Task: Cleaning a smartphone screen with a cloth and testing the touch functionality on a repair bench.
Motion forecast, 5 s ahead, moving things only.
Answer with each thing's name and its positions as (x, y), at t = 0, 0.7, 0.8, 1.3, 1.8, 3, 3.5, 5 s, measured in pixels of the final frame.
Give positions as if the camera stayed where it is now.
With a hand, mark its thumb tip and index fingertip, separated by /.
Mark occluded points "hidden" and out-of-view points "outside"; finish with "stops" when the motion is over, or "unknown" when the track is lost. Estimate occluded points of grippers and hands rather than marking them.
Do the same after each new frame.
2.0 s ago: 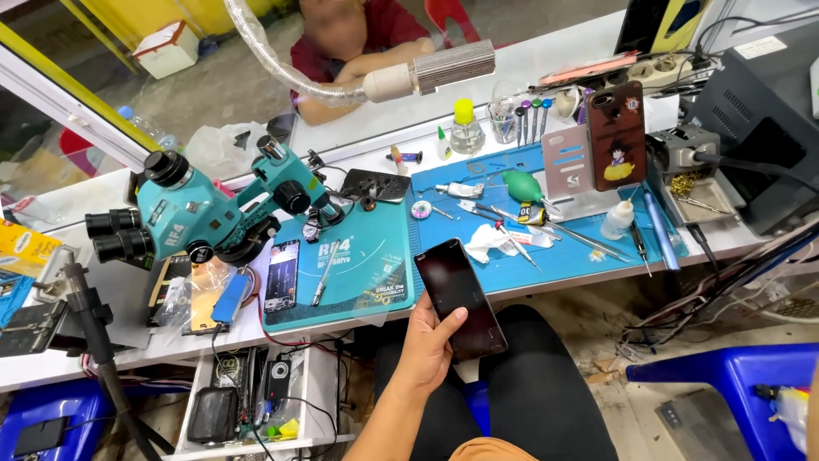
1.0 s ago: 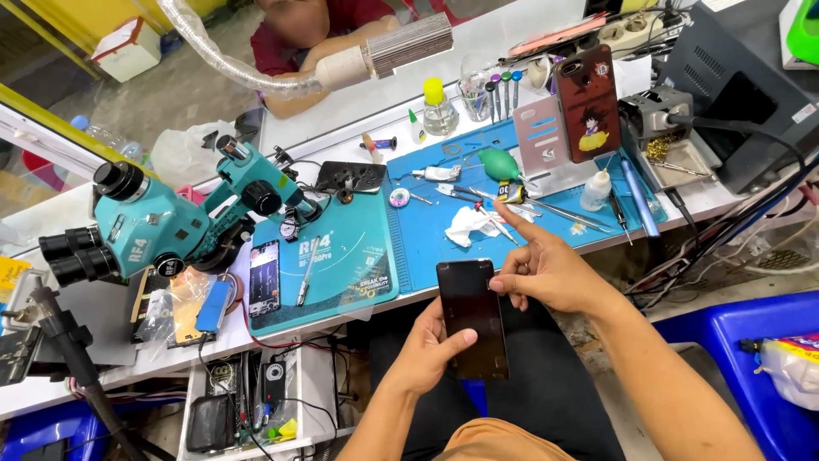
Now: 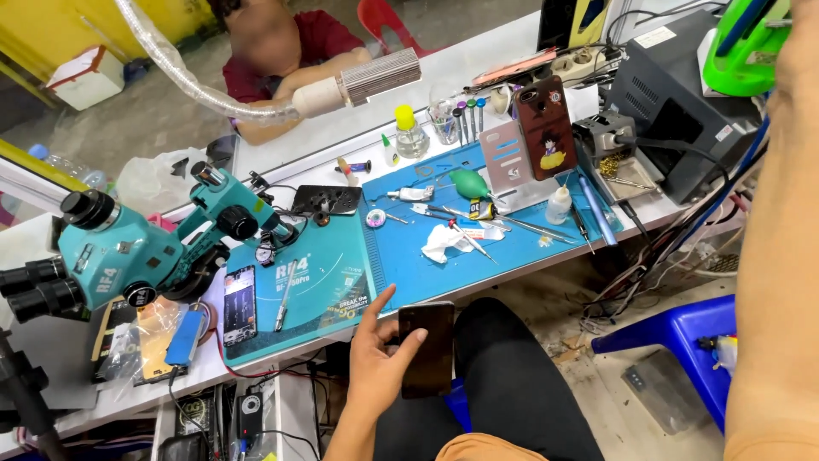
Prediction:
silver smartphone: (426, 350) (409, 313) (411, 308) (413, 307) (423, 311) (405, 323) (332, 305) (381, 293)
left hand: (418, 329)/(393, 285) (391, 298)/(386, 284) (399, 297)/(380, 285) (410, 293)/(397, 281) (412, 298)/(402, 281) (403, 307)/(391, 284) (285, 308)/(317, 274) (329, 295)/(360, 266)
right hand: outside/(779, 2) (702, 121)/(689, 125) (612, 192)/(606, 192) (462, 318)/(437, 258) (461, 332)/(435, 266) (442, 342)/(424, 298) (372, 320)/(353, 332) (437, 242)/(425, 213)

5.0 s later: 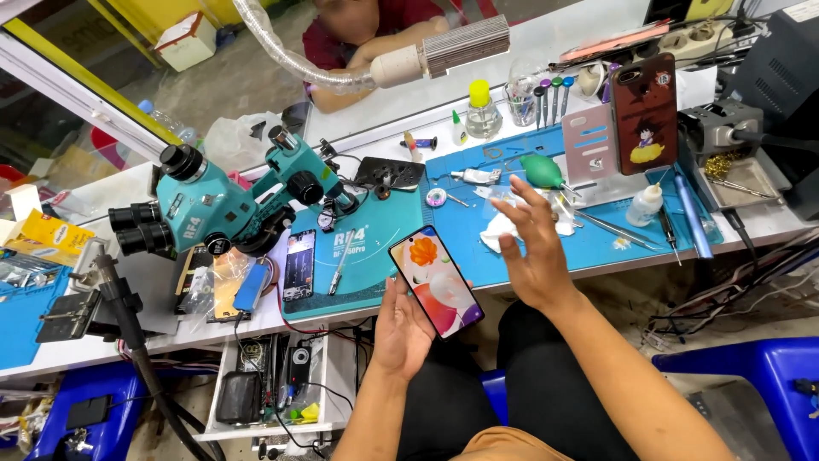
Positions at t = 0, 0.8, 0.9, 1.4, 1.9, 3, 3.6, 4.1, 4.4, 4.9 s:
silver smartphone: (436, 282) (453, 292) (452, 289) (446, 284) (452, 294) (483, 200) (482, 206) (483, 204) (476, 170) (514, 208)
left hand: (386, 277)/(418, 252) (400, 279)/(438, 253) (398, 281)/(434, 255) (393, 282)/(427, 253) (410, 284)/(451, 271) (404, 294)/(426, 270) (444, 320)/(450, 294) (464, 370)/(453, 333) (460, 368)/(448, 332) (465, 361)/(462, 334)
right hand: (502, 238)/(493, 205) (509, 299)/(488, 236) (518, 302)/(498, 236) (472, 327)/(499, 264) (458, 336)/(491, 258) (481, 221)/(484, 164) (514, 202)/(507, 230) (487, 222)/(489, 192) (469, 196)/(491, 158) (541, 212)/(497, 191)

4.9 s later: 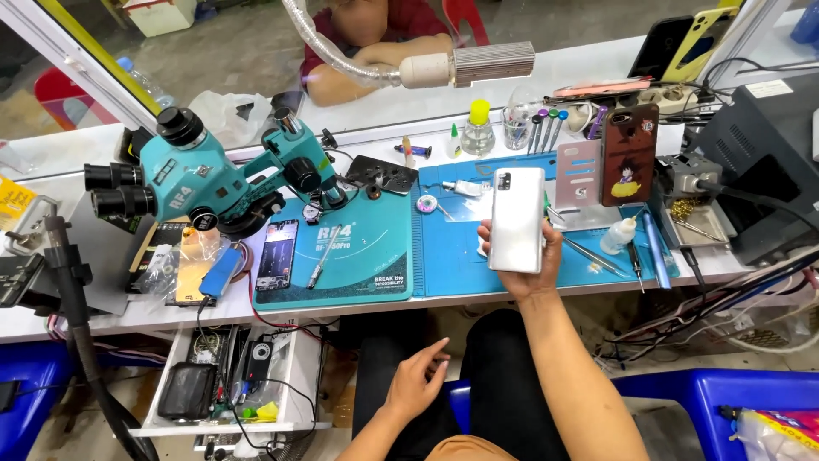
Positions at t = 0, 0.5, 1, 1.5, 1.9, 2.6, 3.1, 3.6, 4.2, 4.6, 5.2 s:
silver smartphone: (517, 219) (544, 241) (472, 233) (463, 248) (463, 261) (460, 253) (467, 258) stops
crumpled white cloth: (484, 243) (492, 235) (355, 229) stops
left hand: (448, 364)/(448, 337) (476, 245)/(479, 239) (368, 251)/(355, 227) (363, 252)/(352, 229) (367, 272)/(366, 257) (422, 368)/(424, 343) stops
right hand: (544, 225)/(501, 202) (579, 242)/(522, 231) (471, 256)/(485, 215) (457, 269)/(469, 234) (489, 266)/(490, 258) (448, 265)/(469, 228) (520, 270)/(517, 249) (513, 279)/(493, 280) (543, 258)/(519, 238) (521, 297)/(496, 282) (541, 303)/(527, 289)

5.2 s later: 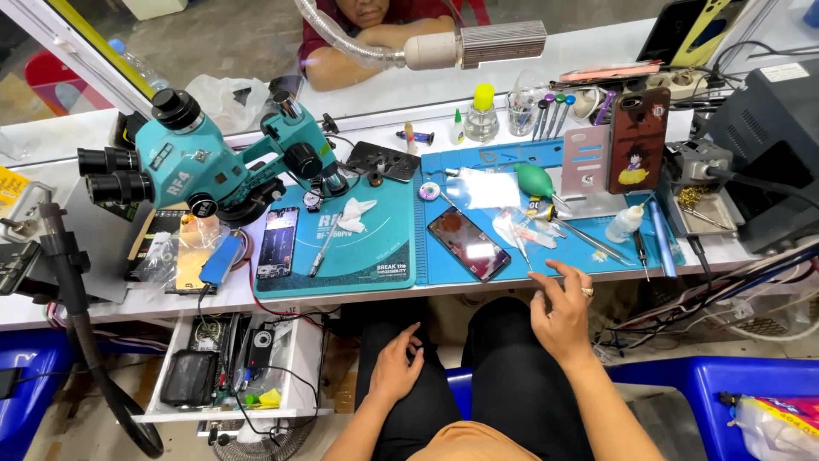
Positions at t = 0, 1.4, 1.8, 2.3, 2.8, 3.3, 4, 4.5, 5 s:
left hand: (420, 350)/(419, 325) (421, 349)/(420, 325) (421, 350)/(419, 324) (447, 348)/(443, 316) (442, 364)/(444, 332) stops
right hand: (542, 292)/(529, 277) (456, 272)/(494, 226) (467, 283)/(497, 242) (473, 297)/(488, 264) (447, 274)/(455, 248) (456, 264)/(465, 241) (463, 272)/(473, 248) (458, 285)/(468, 258) (454, 296)/(465, 266)

